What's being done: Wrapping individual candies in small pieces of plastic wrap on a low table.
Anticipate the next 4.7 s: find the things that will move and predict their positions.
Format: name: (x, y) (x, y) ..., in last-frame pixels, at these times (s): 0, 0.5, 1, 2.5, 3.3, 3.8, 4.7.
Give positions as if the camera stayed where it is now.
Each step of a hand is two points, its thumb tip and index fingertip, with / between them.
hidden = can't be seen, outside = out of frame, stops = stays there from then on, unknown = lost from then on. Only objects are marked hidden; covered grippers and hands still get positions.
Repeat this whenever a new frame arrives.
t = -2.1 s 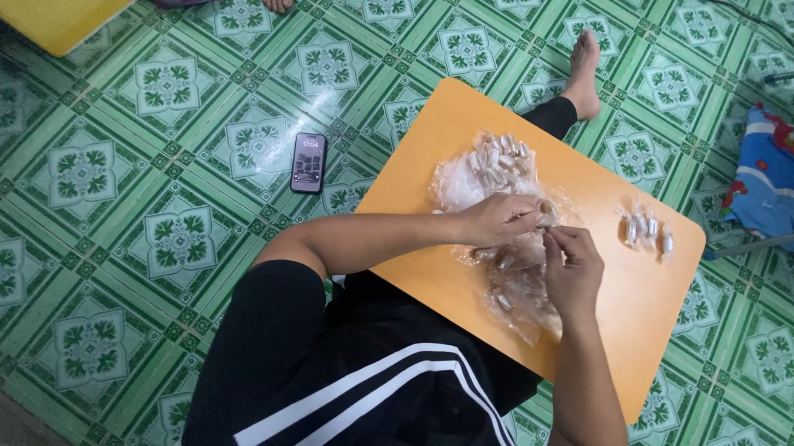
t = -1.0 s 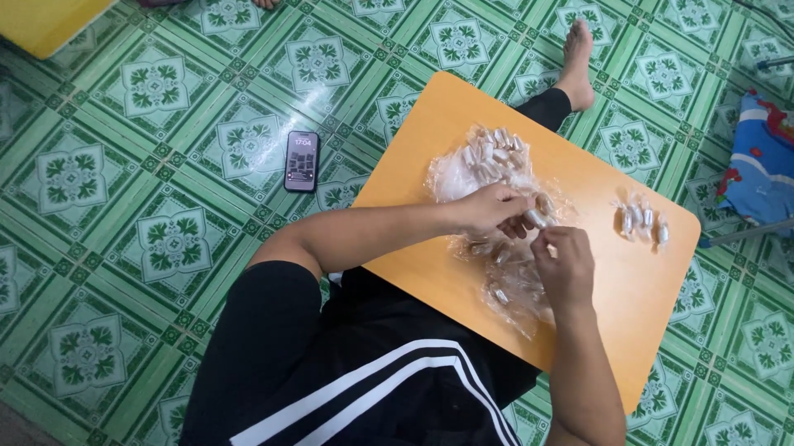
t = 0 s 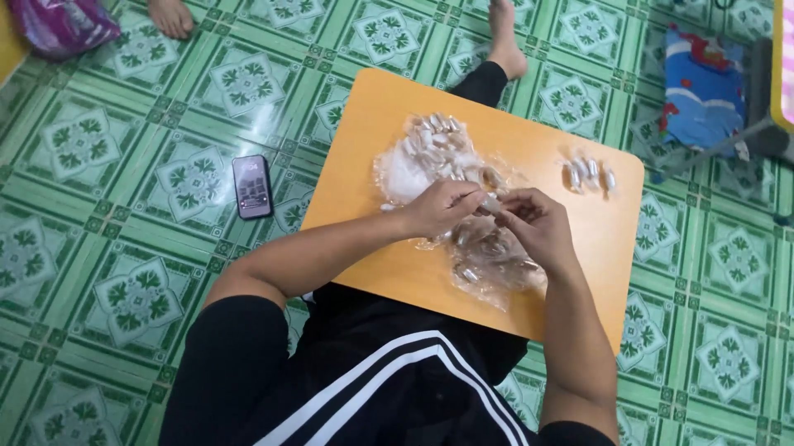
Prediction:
silvery candy in clear twisted wrap: (490, 204) (493, 197) (494, 198) (482, 202) (478, 194) (485, 205) (481, 193)
left hand: (481, 194)/(479, 212) (488, 186)/(494, 205) (488, 187)/(495, 204) (477, 186)/(477, 205) (473, 176)/(480, 191) (485, 193)/(482, 211) (475, 177)/(481, 188)
right hand: (497, 215)/(502, 198) (501, 199)/(501, 197) (506, 202)/(503, 206) (492, 206)/(494, 203) (484, 208)/(483, 203) (489, 213)/(487, 200) (495, 201)/(495, 204)

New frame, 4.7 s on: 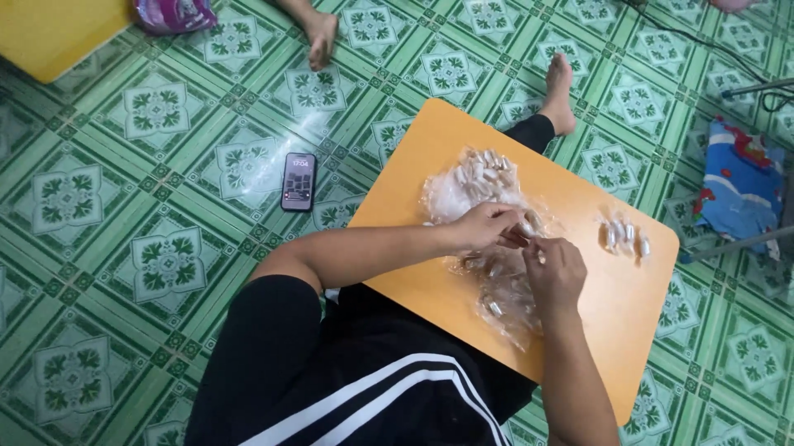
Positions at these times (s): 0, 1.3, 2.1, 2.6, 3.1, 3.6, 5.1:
silvery candy in clear twisted wrap: (526, 229) (536, 237) (551, 224) (534, 226) (538, 238) (548, 230) (624, 235)
left hand: (522, 213)/(526, 225) (534, 238)/(516, 250) (540, 217)/(528, 238) (520, 214)/(532, 217) (522, 248)/(527, 246) (525, 222)/(535, 231) (509, 213)/(496, 233)
right hand: (538, 240)/(538, 242) (521, 253)/(524, 258) (537, 233)/(540, 239) (535, 242)/(537, 236) (532, 252)/(538, 243) (538, 235)/(542, 229) (625, 239)/(626, 243)

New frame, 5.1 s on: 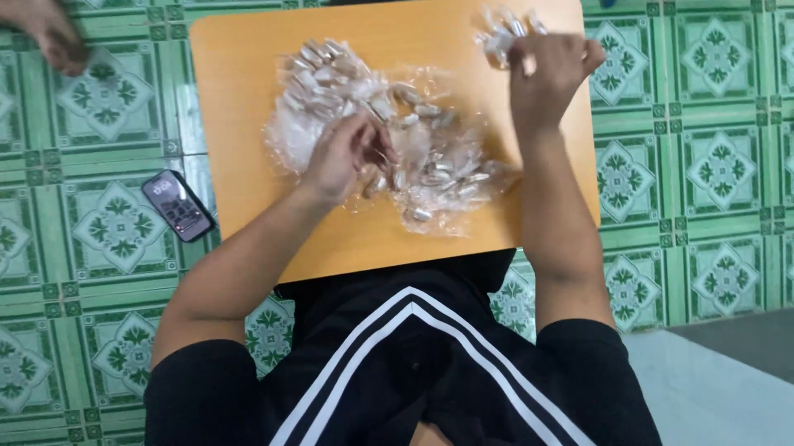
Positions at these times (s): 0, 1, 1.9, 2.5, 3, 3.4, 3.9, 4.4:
silvery candy in clear twisted wrap: (499, 50) (474, 75) (479, 57) (485, 59) stops
silvery white oblong candy: (404, 94) (404, 94) (404, 94) (404, 94) (398, 108) (407, 97) (428, 76) (412, 92)
left hand: (359, 111)/(359, 145) (399, 152)/(396, 161) (399, 154)/(394, 162) (397, 148)/(392, 154) (405, 152)/(396, 155) (400, 151)/(394, 151) (385, 140)/(381, 147) (384, 140)/(382, 143)
right hand: (515, 42)/(514, 50) (493, 77)/(498, 77) (479, 72)/(490, 69) (425, 119)/(425, 104) (419, 92)/(428, 85) (432, 90)/(436, 86) (449, 72)/(450, 49) (439, 81)/(432, 78)

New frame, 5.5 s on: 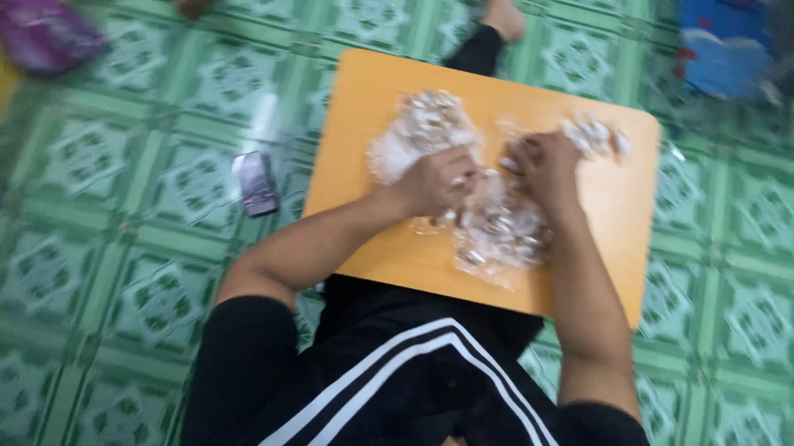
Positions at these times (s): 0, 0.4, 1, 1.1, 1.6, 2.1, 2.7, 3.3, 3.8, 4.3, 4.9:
silvery white oblong candy: (533, 146) (540, 148) (498, 165) (495, 162) hidden hidden (497, 168) (489, 171) (482, 162) stops
small clear plastic wrapper: (511, 134) (524, 130) (489, 162) (486, 158) hidden hidden (489, 168) (485, 168) (479, 161) (481, 167) (480, 168)
left hand: (482, 178)/(471, 181) (485, 173)/(474, 176) (487, 164)/(477, 108) (485, 157)/(487, 136) (464, 155)/(463, 150) (476, 159)/(476, 149) (480, 158)/(483, 145) (471, 148)/(477, 159) (465, 154)/(470, 151) (466, 159)/(468, 174) (477, 187)/(476, 169)
right hand: (510, 152)/(523, 145) (523, 153)/(537, 141) (497, 179)/(501, 174) (489, 181)/(495, 174) (476, 175)/(466, 168) (485, 184)/(493, 166) (497, 177)/(507, 165) (494, 182)/(506, 167) (480, 180)/(493, 166) stops

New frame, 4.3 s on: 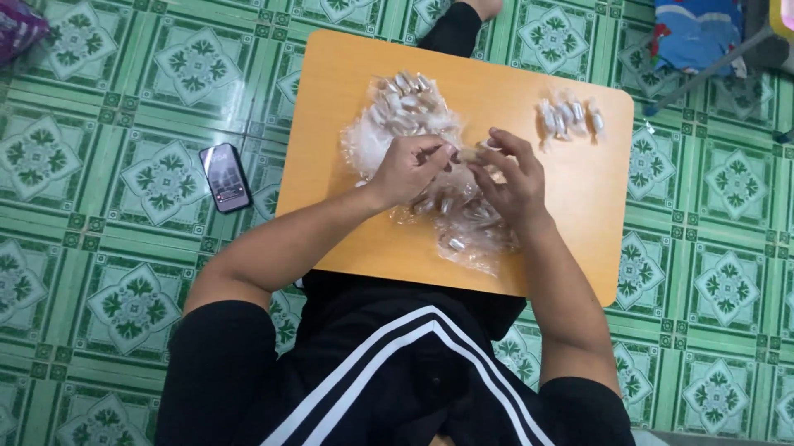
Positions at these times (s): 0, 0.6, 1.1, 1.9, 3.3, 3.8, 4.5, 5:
left hand: (450, 146)/(453, 161) (462, 175)/(461, 156) (462, 173)/(465, 153) (460, 175)/(459, 168) (462, 173)/(462, 157) (460, 168)/(461, 159) (460, 179)/(467, 160) (453, 178)/(461, 163)
right hand: (471, 163)/(479, 153) (471, 167)/(481, 157) (470, 173)/(477, 162) (469, 177)/(472, 169) (465, 176)/(472, 166) (469, 174)/(474, 160) (465, 180)/(473, 165) (463, 180)/(469, 173)

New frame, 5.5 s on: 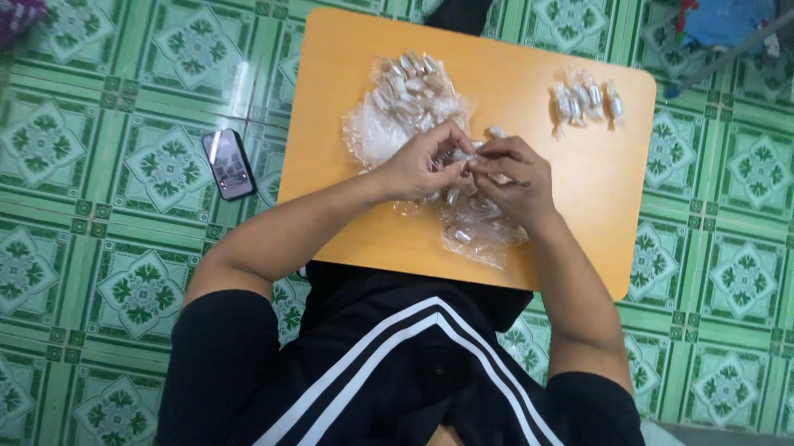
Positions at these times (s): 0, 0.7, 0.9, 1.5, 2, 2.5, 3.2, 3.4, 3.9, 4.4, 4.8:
silvery white oblong candy: (464, 156) (463, 155) (466, 153) (467, 151) (467, 151) (468, 147) (474, 146) (470, 144) (483, 147) (478, 146) (471, 146)
small clear plastic wrapper: (464, 157) (462, 155) (464, 153) (466, 151) (466, 151) (467, 148) (473, 146) (469, 145) (482, 147) (476, 146) (471, 146)
left hand: (464, 168)/(469, 151) (465, 167)/(469, 150) (471, 168)/(472, 147) (471, 163)/(470, 142) (472, 157)/(471, 143) (463, 137)/(465, 135) (465, 130)/(466, 130) (461, 128)/(465, 133) (478, 154)/(495, 122) (461, 129)/(454, 155) (458, 130)/(441, 145)
right hand: (473, 168)/(475, 163) (474, 165)/(479, 153) (477, 165)/(482, 154) (480, 160)/(484, 149) (475, 160)/(482, 147) (469, 160)/(474, 149) (476, 153)/(476, 151) (480, 154)/(484, 151) (490, 149)/(494, 145) (483, 156)/(493, 144) (485, 155)/(482, 156)

